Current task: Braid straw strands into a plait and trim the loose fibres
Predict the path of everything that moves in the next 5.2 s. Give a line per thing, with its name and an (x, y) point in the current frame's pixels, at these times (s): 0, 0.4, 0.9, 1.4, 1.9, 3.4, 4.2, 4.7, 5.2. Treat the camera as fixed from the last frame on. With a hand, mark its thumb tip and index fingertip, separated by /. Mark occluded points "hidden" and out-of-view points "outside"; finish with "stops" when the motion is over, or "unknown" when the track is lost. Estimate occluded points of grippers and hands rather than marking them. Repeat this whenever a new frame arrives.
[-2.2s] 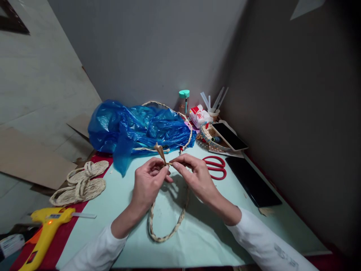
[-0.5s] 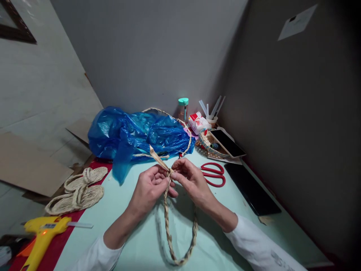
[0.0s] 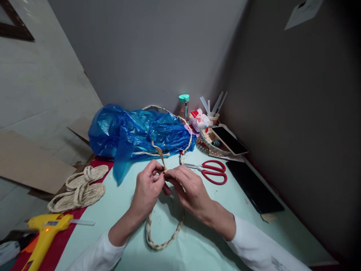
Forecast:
braided straw plait: (174, 236) (175, 234) (175, 234) (176, 232) (177, 230) (181, 240) (174, 228) (172, 222) (174, 229)
left hand: (168, 175)/(164, 176) (171, 172)/(169, 173) (173, 171)/(171, 174) (174, 171)/(172, 171) (167, 164)/(166, 166) (166, 162)/(168, 165) (170, 167)/(166, 170) (164, 162)/(167, 161) (172, 171)/(168, 174)
right hand: (173, 181)/(165, 182) (174, 173)/(170, 172) (173, 174)/(172, 177) (175, 174)/(174, 177) (178, 173)/(172, 177) (171, 176)/(176, 192) (171, 187)/(184, 197) (177, 171)/(180, 182) (170, 179)/(173, 190)

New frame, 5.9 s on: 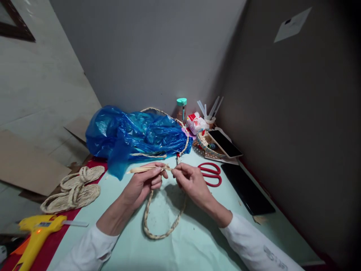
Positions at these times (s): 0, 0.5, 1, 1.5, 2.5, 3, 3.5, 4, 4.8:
braided straw plait: (172, 228) (174, 226) (187, 236) (195, 236) (155, 183) (155, 168) (163, 167) (183, 162) (182, 166)
left hand: (166, 169)/(166, 169) (169, 170)/(166, 180) (187, 181)/(179, 191) (191, 190)/(187, 200) (110, 144)/(119, 141) (106, 146)/(99, 146) (99, 145)/(103, 162) (124, 154)/(133, 156) (165, 175)/(170, 168)
right hand: (172, 171)/(178, 181) (178, 163)/(177, 162) (184, 161)/(177, 167) (189, 153)/(191, 165) (167, 191)/(166, 200) (182, 174)/(182, 182) (194, 167)/(189, 167) (201, 164)/(195, 168) (198, 167)/(193, 164)

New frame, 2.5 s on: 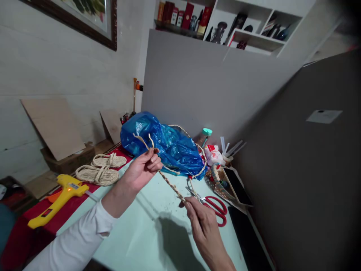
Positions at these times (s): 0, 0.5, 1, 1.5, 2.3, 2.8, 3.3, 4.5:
braided straw plait: (177, 193) (184, 180) (190, 182) (203, 185) (201, 188) (197, 186) (203, 190) (197, 185)
left hand: (153, 145)/(158, 146) (152, 147)/(151, 145) (153, 144)/(152, 159) (167, 159)/(167, 162) (183, 189)/(189, 185) (178, 178)/(178, 183) (182, 177)/(181, 185) (167, 173)/(175, 171)
right hand: (186, 204)/(180, 212) (203, 195)/(199, 202) (211, 194)/(206, 192) (219, 194)/(212, 195) (215, 196)/(212, 191) (217, 200)/(217, 193) unknown

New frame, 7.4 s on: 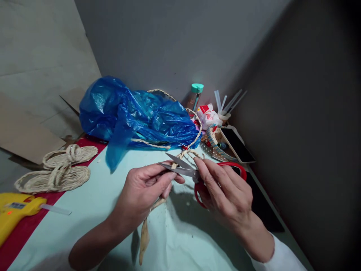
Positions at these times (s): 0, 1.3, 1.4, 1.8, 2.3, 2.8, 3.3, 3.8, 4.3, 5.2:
braided straw plait: (180, 156) (188, 162) (188, 164) (187, 167) (188, 173) (185, 179) (181, 181) (181, 191) (179, 189) (178, 178)
red-handled scissors: (199, 176) (201, 184) (201, 185) (198, 186) (218, 183) (209, 178) (204, 179) (193, 194) (204, 186) (205, 175)
left hand: (176, 173)/(182, 180) (179, 183)/(186, 195) (179, 185)/(186, 196) (179, 188)/(185, 198) (173, 188)/(181, 194) (174, 191)/(178, 190) (169, 188)/(175, 185) (172, 192)/(178, 193) (162, 190)/(178, 188) (171, 187)/(174, 193)
right hand: (204, 175)/(197, 162) (203, 182)/(196, 172) (204, 181)/(197, 173) (201, 181)/(196, 174) (209, 176)/(204, 169) (192, 181)/(196, 176) (189, 188)/(192, 182) (180, 199)/(186, 195) (186, 191)/(194, 193) (196, 178)/(199, 172)

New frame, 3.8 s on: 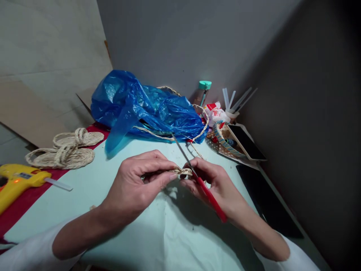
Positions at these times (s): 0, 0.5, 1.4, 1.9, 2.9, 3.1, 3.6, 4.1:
braided straw plait: (184, 172) (182, 169) (182, 153) (170, 147) (180, 156) (193, 160) (188, 165) (183, 166)
red-handled scissors: (197, 178) (209, 169) (211, 158) (200, 171) (205, 171) (225, 159) (214, 165) (206, 169)
left hand: (174, 171)/(180, 172) (164, 167)/(181, 165) (174, 161)/(177, 168) (168, 157)/(178, 162) (165, 161)/(177, 152) (169, 167)/(184, 161) (175, 169)/(176, 171) (172, 161)/(167, 173)
right hand: (182, 182)/(189, 179) (190, 172)/(198, 175) (201, 163)/(205, 155) (200, 171)/(194, 160) (190, 169)/(190, 170) (208, 156)/(209, 161) (199, 161)/(200, 166) (193, 165)/(194, 168)

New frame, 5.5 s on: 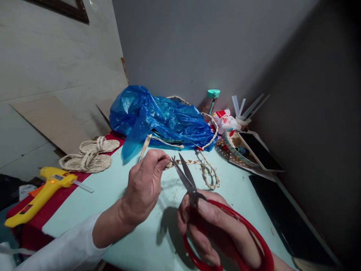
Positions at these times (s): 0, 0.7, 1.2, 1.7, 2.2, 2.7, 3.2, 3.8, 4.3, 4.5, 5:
braided straw plait: (195, 163) (196, 161) (196, 164) (198, 163) (194, 163) (193, 166) (192, 180) (197, 169) (181, 174) (186, 176) (197, 178)
red-handled scissors: (196, 202) (195, 202) (196, 206) (198, 204) (242, 169) (228, 170) (213, 181) (227, 179) (212, 186) (209, 188) (213, 186)
left hand: (164, 160)/(169, 164) (171, 166)/(163, 156) (171, 166)/(159, 161) (172, 165)/(161, 159) (173, 164)/(178, 167) (174, 168)/(177, 172) (193, 179)/(197, 192) (183, 169)/(192, 176) (187, 171)/(196, 162) (192, 177)/(200, 160) (197, 187)/(203, 172)
right hand: (198, 197)/(183, 228) (201, 199)/(182, 230) (205, 210)/(184, 234) (196, 204)/(187, 235) (226, 167)/(220, 166) (208, 174)/(215, 170) (196, 187)/(201, 179) (206, 176)/(214, 178) (194, 189)/(200, 185) (186, 199)/(197, 188) (196, 189)/(204, 184)

